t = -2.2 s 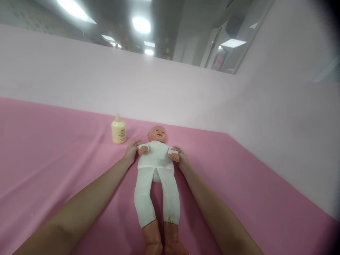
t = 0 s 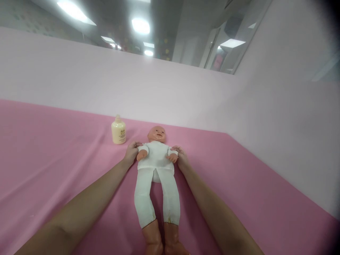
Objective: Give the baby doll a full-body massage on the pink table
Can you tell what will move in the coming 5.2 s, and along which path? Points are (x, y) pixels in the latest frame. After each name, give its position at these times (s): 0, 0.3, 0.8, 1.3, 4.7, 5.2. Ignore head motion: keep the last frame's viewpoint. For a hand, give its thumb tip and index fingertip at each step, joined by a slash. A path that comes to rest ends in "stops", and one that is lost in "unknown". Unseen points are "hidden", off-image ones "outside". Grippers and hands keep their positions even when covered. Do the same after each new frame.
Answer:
left hand: (142, 147)/(141, 144) (143, 146)/(140, 138) (142, 146)/(143, 143) (143, 147)/(142, 141) (129, 138)/(128, 136) (135, 139)/(129, 136)

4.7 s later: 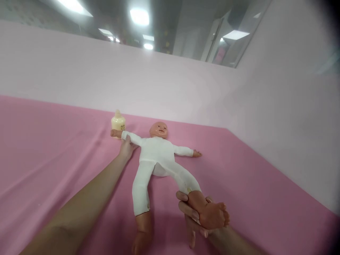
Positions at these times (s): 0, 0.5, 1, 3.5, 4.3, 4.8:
left hand: (129, 134)/(128, 131) (136, 135)/(129, 131) (139, 140)/(135, 135) (150, 145)/(148, 141) (142, 139)/(141, 133) (146, 147)/(156, 143)

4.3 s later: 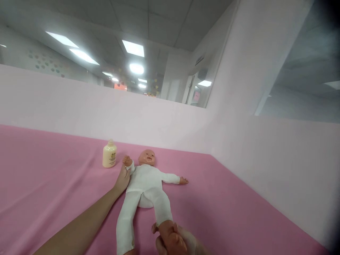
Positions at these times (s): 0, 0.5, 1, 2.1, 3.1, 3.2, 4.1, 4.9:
left hand: (130, 167)/(130, 160) (134, 174)/(143, 170) (123, 164)/(122, 161) (131, 172)/(138, 168) (131, 170)/(134, 165) (129, 168)/(129, 163) stops
right hand: (170, 218)/(155, 229) (159, 206)/(156, 206) unknown

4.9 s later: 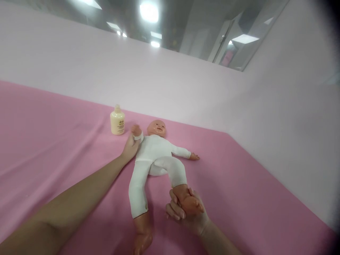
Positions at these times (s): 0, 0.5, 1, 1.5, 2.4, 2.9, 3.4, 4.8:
left hand: (140, 138)/(140, 132) (134, 136)/(127, 131) (141, 141)/(145, 135) (142, 147)/(155, 145) (132, 135)/(129, 132) (135, 134)/(133, 132) (145, 145)/(154, 141) (139, 140)/(132, 134)
right hand: (187, 186)/(178, 203) (176, 234)/(163, 227) unknown

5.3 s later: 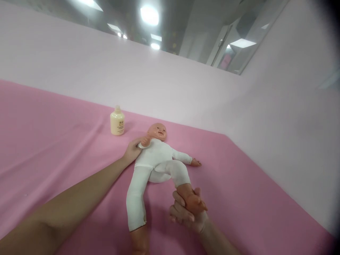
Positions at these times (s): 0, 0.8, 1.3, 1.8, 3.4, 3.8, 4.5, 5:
left hand: (146, 143)/(146, 136) (143, 141)/(141, 136) (135, 136)/(132, 135) (143, 141)/(145, 135) (139, 141)/(131, 133) (140, 139)/(135, 131) (144, 146)/(154, 144) (145, 146)/(152, 141)
right hand: (200, 188)/(185, 207) (187, 187)/(175, 208) (177, 225)/(163, 224) (184, 189)/(175, 210) (176, 233)/(165, 229) (192, 229)/(174, 242) (178, 180)/(173, 198) (178, 180)/(173, 197)

